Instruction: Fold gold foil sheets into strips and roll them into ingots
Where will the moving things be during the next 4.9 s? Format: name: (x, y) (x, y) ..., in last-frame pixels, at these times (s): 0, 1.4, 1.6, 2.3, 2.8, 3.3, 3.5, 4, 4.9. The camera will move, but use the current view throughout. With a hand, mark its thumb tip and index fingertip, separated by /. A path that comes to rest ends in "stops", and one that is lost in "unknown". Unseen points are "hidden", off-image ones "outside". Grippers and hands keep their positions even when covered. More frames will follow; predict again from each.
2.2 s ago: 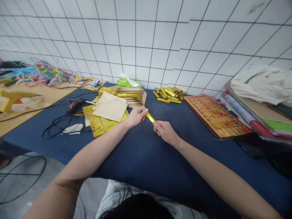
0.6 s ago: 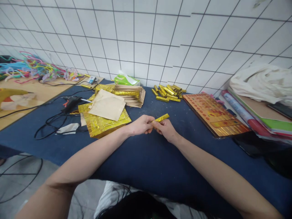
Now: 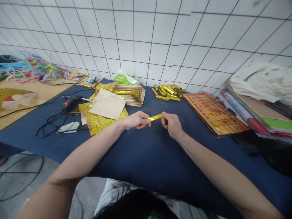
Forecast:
folded gold foil strip: (156, 117) (155, 122) (156, 124) (154, 119) (149, 122) (152, 123) (150, 118) (155, 122) (155, 119)
left hand: (153, 120)/(149, 125) (157, 124)/(151, 126) (158, 126)/(152, 129) (154, 115)/(147, 122) (152, 109)/(143, 117) (153, 111)/(145, 119) (150, 107)/(142, 115) (158, 123)/(154, 129) (156, 121)/(151, 126)
right hand: (161, 112)/(165, 124) (156, 117)/(162, 128) (156, 118)/(159, 130) (160, 114)/(162, 128) (152, 123)/(157, 135) (150, 123)/(154, 134) (150, 123)/(156, 133) (160, 113)/(163, 123) (159, 115)/(162, 127)

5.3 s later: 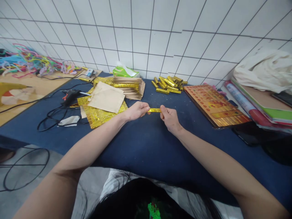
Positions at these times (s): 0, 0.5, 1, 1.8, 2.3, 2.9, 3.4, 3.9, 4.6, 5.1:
left hand: (151, 109)/(148, 114) (152, 109)/(145, 114) (148, 105)/(144, 111) (149, 106)/(145, 112) (146, 103)/(142, 109) (148, 103)/(146, 105) (148, 108)/(148, 105) (147, 109)/(147, 111) (149, 110)/(151, 108) (146, 107)/(148, 106)
right hand: (161, 105)/(163, 118) (154, 111)/(157, 122) (154, 111)/(160, 121) (151, 116)/(154, 124) (152, 115)/(156, 123) (157, 106)/(159, 118) (157, 107)/(159, 116) (156, 109)/(158, 113) (162, 105)/(159, 112) (158, 110)/(159, 108)

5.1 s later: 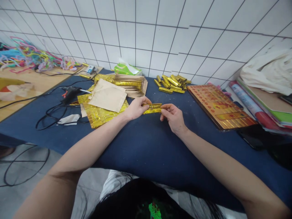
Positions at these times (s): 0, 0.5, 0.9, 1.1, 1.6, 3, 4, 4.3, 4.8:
folded gold foil strip: (153, 108) (154, 109) (155, 110) (153, 110) (155, 111) (157, 110) (158, 111) (158, 112) (159, 108)
left hand: (148, 107)/(151, 106) (149, 109)/(156, 106) (151, 110)/(158, 107) (149, 110)/(157, 106) (150, 109)/(157, 106) (151, 109)/(158, 105) (153, 111)/(160, 106) (154, 114)/(162, 107) (155, 117)/(165, 106)
right hand: (161, 110)/(162, 109) (161, 110)/(161, 113) (161, 110)/(160, 110) (161, 111)/(160, 112) (161, 110)/(158, 110) (161, 109)/(161, 113) (163, 109)/(166, 110) (165, 108)/(168, 109) (164, 107)/(168, 105)

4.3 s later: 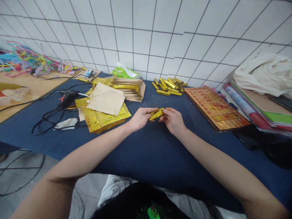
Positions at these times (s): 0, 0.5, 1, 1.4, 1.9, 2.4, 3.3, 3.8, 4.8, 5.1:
left hand: (152, 117)/(160, 109) (153, 119)/(162, 108) (152, 117)/(161, 109) (154, 119)/(163, 113) (153, 121)/(162, 115) (152, 120)/(161, 114) (153, 121)/(163, 117) (156, 120)/(162, 114) (158, 118)/(159, 112) (157, 118)/(159, 112)
right hand: (163, 110)/(166, 111) (162, 110)/(166, 107) (155, 117)/(156, 109) (158, 117)/(153, 116) (158, 117)/(155, 118) (157, 118)/(154, 119) (157, 117)/(157, 115) (158, 116)/(156, 116) (158, 115)/(158, 115) (158, 116)/(158, 117)

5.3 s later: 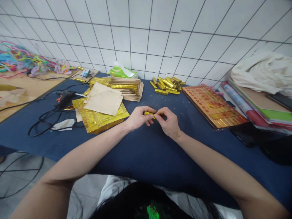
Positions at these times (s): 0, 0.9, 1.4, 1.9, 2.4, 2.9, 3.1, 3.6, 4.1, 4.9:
left hand: (155, 116)/(156, 113) (153, 114)/(152, 112) (149, 110)/(152, 109) (151, 118)/(155, 114) (149, 118)/(152, 117) (154, 117)/(153, 113) (154, 115)/(153, 111) (154, 114)/(153, 112) (154, 109)/(150, 110) (153, 110)/(151, 108)
right hand: (155, 115)/(156, 116) (156, 115)/(154, 115) (161, 108)/(158, 112) (155, 113)/(156, 115) (153, 115)/(154, 117) (155, 115)/(155, 114) (154, 116)/(155, 113) (154, 116)/(154, 113) (155, 115)/(152, 114) (156, 115)/(153, 111)

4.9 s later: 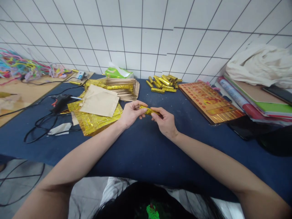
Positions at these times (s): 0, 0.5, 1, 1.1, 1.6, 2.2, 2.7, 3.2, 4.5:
left hand: (149, 110)/(147, 107) (149, 109)/(147, 109) (150, 111)/(148, 111) (149, 110)/(147, 111) (144, 101)/(146, 107) (139, 100)/(142, 106) (145, 106)/(145, 105) (144, 110)/(146, 102) (148, 114)/(148, 109)

